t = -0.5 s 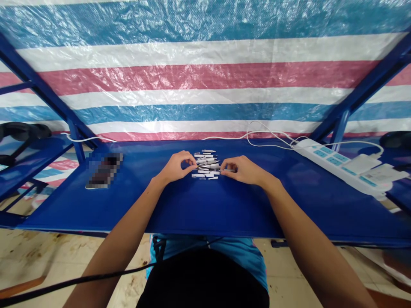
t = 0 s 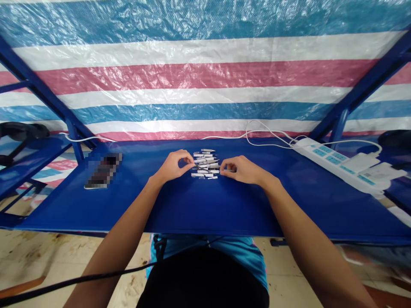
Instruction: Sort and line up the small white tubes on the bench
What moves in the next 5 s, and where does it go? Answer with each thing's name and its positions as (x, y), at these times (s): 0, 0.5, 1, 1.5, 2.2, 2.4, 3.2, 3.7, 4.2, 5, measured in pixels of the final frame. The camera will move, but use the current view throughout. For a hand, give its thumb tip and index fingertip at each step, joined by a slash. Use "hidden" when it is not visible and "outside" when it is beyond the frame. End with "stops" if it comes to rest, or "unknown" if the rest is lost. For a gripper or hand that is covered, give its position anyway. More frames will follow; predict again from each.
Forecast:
left hand: (194, 163)/(192, 166) (192, 158)/(188, 161) (191, 156)/(187, 161) (193, 158)/(187, 162) (194, 170)/(190, 172) (194, 171)/(191, 174) (201, 180)/(201, 181) (202, 181)/(202, 184) (199, 171)/(198, 173) (201, 176)/(198, 178)
right hand: (220, 173)/(220, 175) (220, 173)/(220, 175) (219, 173)/(220, 175) (219, 173)/(220, 176) (219, 171)/(214, 174) (221, 169)/(211, 170) (220, 175)/(222, 175) (218, 179)/(218, 180) (220, 179)/(219, 181) (215, 173)/(214, 174)

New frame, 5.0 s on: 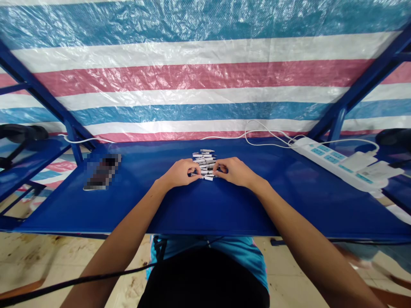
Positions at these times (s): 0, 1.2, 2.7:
left hand: (200, 176)/(198, 178) (205, 181)/(199, 180) (198, 167)/(198, 167)
right hand: (214, 173)/(213, 174) (216, 176)/(218, 176) (216, 161)/(216, 158)

